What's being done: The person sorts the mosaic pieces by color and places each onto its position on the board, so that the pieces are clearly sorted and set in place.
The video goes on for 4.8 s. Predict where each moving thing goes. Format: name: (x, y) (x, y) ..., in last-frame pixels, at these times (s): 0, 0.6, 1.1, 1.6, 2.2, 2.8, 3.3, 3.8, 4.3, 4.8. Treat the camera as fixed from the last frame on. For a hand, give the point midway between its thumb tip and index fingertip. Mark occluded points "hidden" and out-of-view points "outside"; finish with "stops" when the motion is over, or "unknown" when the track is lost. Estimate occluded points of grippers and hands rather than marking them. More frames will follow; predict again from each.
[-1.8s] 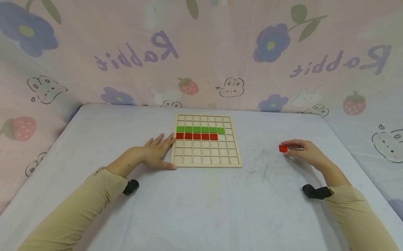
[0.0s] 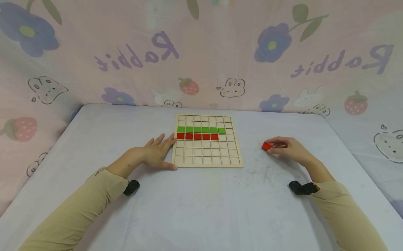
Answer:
small red square mosaic tile: (266, 146) (256, 143) (247, 140) (240, 140) (231, 138) (225, 137) stops
right hand: (269, 147) (259, 143) (250, 141) (242, 140) (233, 138) (228, 138) (226, 138) (226, 138) (231, 136) (241, 134)

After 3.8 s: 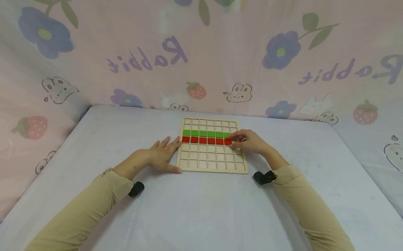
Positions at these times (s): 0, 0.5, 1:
right hand: (231, 143) (237, 141) (247, 140)

